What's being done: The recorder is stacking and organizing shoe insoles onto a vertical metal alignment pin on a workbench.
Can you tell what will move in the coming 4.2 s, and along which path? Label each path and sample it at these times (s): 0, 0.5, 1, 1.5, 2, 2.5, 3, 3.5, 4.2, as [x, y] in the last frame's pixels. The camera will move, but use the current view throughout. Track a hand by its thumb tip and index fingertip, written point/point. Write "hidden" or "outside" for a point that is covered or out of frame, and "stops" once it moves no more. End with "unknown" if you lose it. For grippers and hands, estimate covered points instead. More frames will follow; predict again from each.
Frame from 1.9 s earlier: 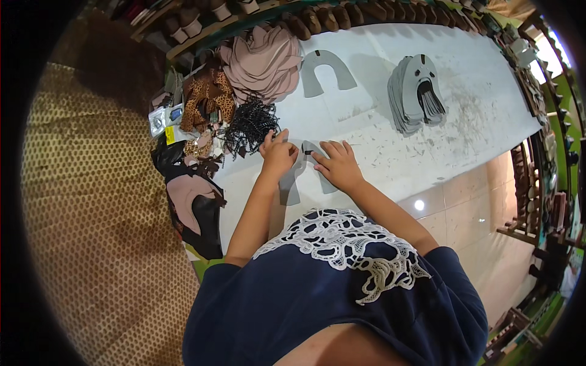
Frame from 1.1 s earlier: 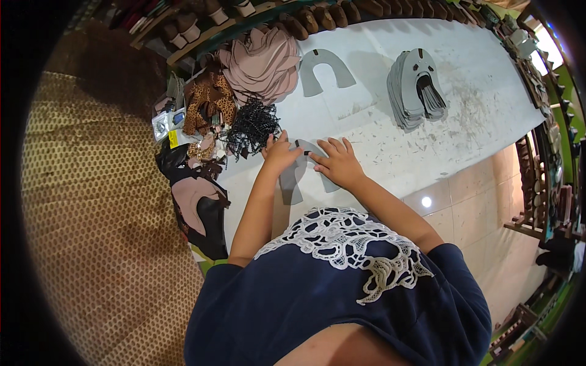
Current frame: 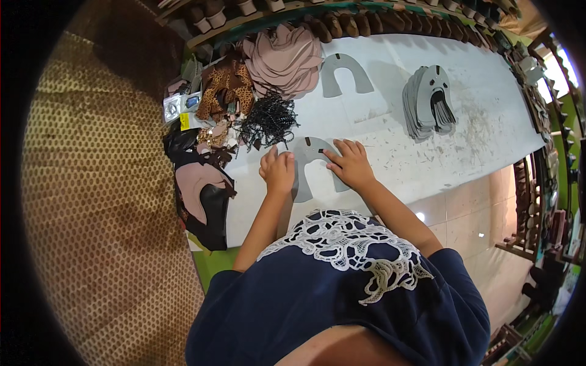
gray U-shaped shoe piece: [309, 149] [307, 153] [304, 153] [304, 153] [304, 153] [309, 151] [307, 152] [304, 155] [311, 169]
small dark brown strip: hidden hidden hidden [247, 177] [301, 168] [306, 157] hidden hidden [308, 166]
left hand: [294, 157]/[289, 157] [296, 167]/[287, 162] [239, 190]/[230, 189] [245, 185]/[243, 184] [301, 175]/[296, 172] [303, 163]/[299, 162] [303, 163]/[303, 161] [305, 172]/[303, 161] [296, 178]/[300, 158]
right hand: [330, 166]/[328, 151] [326, 165]/[325, 148] [268, 185]/[263, 177] [270, 181]/[267, 174] [305, 169]/[303, 163] [328, 156]/[324, 148] [311, 147]/[316, 140] [303, 152]/[309, 145] [308, 155]/[307, 153]

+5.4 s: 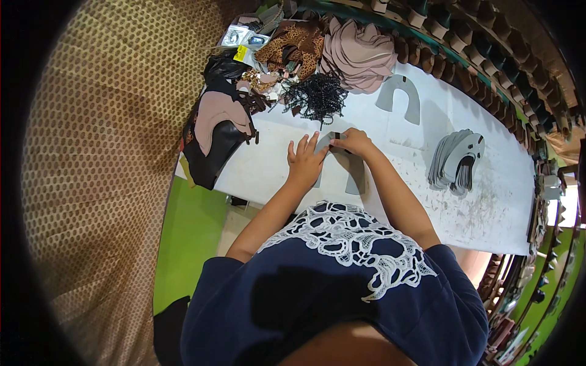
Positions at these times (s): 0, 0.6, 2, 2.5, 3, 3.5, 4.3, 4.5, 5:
gray U-shaped shoe piece: [336, 145] [338, 144] [344, 147] [460, 169] [474, 146] [470, 144] [474, 146] stops
gray U-shaped shoe piece: [402, 83] [402, 83] [402, 83] [402, 83] [402, 83] [402, 83] [404, 85] [400, 84] [351, 133]
small dark brown strip: hidden [348, 148] [353, 154] [462, 179] [476, 155] stops
small dark brown strip: [330, 146] [328, 146] [332, 148] [442, 165] [460, 144] [463, 145] [468, 147] stops
left hand: [321, 159]/[327, 149] [315, 157]/[313, 141] [323, 153]/[320, 150] [429, 165]/[424, 163] [449, 146]/[450, 132] [448, 155]/[459, 136] [368, 111]/[372, 102] [373, 107]/[375, 105] [323, 164]/[323, 158]
right hand: [328, 142]/[341, 146] [349, 154]/[350, 145] [363, 161]/[367, 160] [459, 183]/[461, 181] [471, 158]/[476, 150] [450, 157]/[461, 140] [405, 131]/[406, 121] [407, 125]/[407, 121] [371, 175]/[372, 167]

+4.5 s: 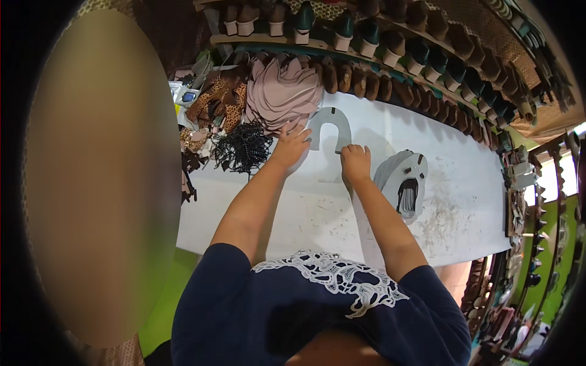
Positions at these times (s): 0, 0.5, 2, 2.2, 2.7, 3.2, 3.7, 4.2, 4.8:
gray U-shaped shoe piece: [331, 116] [278, 179] [281, 181] [281, 181] [281, 181] [281, 181] [282, 182] [281, 182] [288, 187]
small dark brown strip: hidden hidden [206, 185] [206, 187] [253, 193] [296, 187] [293, 188] [290, 189] hidden
left hand: [305, 146]/[308, 142] [258, 211]/[258, 205] [203, 192]/[198, 189] [203, 192]/[199, 191] [238, 205]/[236, 204] [266, 197]/[267, 194] [281, 188]/[277, 171] [283, 184]/[277, 177] [289, 191]/[286, 188]
right hand: [345, 157]/[344, 152] [306, 216]/[306, 208] [230, 202]/[230, 199] [232, 202]/[231, 198] [253, 191]/[255, 190] [298, 189]/[302, 189] [296, 189]/[300, 187] [291, 199]/[293, 191] [288, 201]/[292, 193]

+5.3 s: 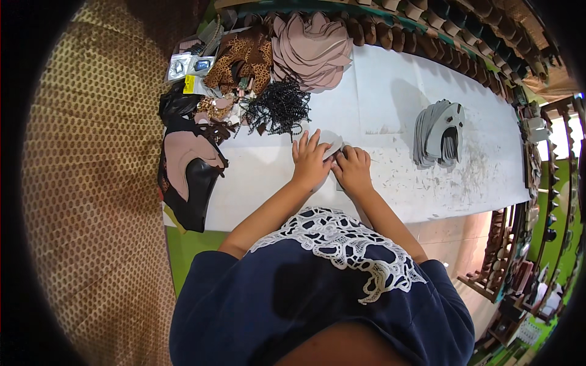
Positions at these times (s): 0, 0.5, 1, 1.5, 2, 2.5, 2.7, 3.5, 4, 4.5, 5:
left hand: [329, 161]/[328, 148] [321, 147]/[319, 143] [324, 146]/[317, 141] [324, 147]/[321, 142] [324, 147]/[322, 142] [324, 147]/[321, 142] [325, 146]/[321, 143] [326, 146]/[321, 143] [328, 151]/[324, 144] [332, 163]/[335, 147] [330, 147]/[327, 141]
right hand: [333, 166]/[340, 156] [333, 160]/[336, 147] [338, 150]/[340, 148] [336, 150]/[339, 150] [336, 151]/[337, 147] [335, 149]/[337, 147] [335, 149]/[338, 146] [333, 152]/[335, 146] [333, 159]/[337, 146] [341, 165]/[345, 158] [341, 163]/[342, 155]

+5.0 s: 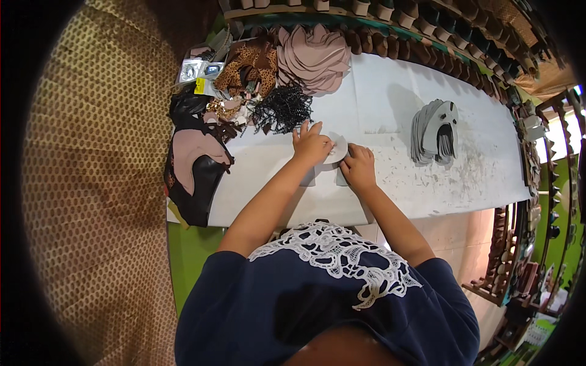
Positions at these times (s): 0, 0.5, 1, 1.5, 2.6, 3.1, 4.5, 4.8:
gray U-shaped shoe piece: [336, 150] [329, 147] [328, 147] [327, 140] [322, 139] [326, 137] [323, 139] [322, 139]
left hand: [331, 148]/[329, 143] [324, 143]/[322, 143] [317, 142]/[315, 143] [326, 141]/[313, 138] [316, 171]/[308, 151] [246, 170]/[239, 167] [307, 150]/[305, 151] [307, 150]/[306, 150]
right hand: [342, 163]/[343, 156] [337, 163]/[338, 155] [333, 162]/[334, 152] [333, 161]/[333, 149] [338, 159]/[338, 145] [344, 157]/[345, 143] [339, 159]/[341, 146] [338, 160]/[341, 146]

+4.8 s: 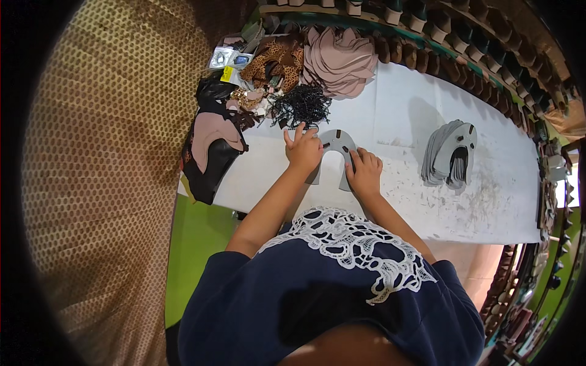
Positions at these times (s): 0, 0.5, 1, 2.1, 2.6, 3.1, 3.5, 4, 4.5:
gray U-shaped shoe piece: [336, 142] [337, 142] [337, 142] [328, 159] [331, 159] [328, 151] [332, 143] stops
left hand: [320, 150]/[319, 150] [324, 151]/[324, 147] [334, 163]/[329, 146] [320, 162]/[327, 145] [315, 165]/[328, 145] [322, 163]/[318, 142] stops
right hand: [349, 165]/[354, 152] [349, 165]/[353, 151] [344, 143]/[351, 135] [329, 157]/[330, 152] [332, 145]/[332, 143] [332, 143]/[333, 142] [337, 139]/[332, 132] [339, 138]/[339, 132] [331, 143]/[343, 132]

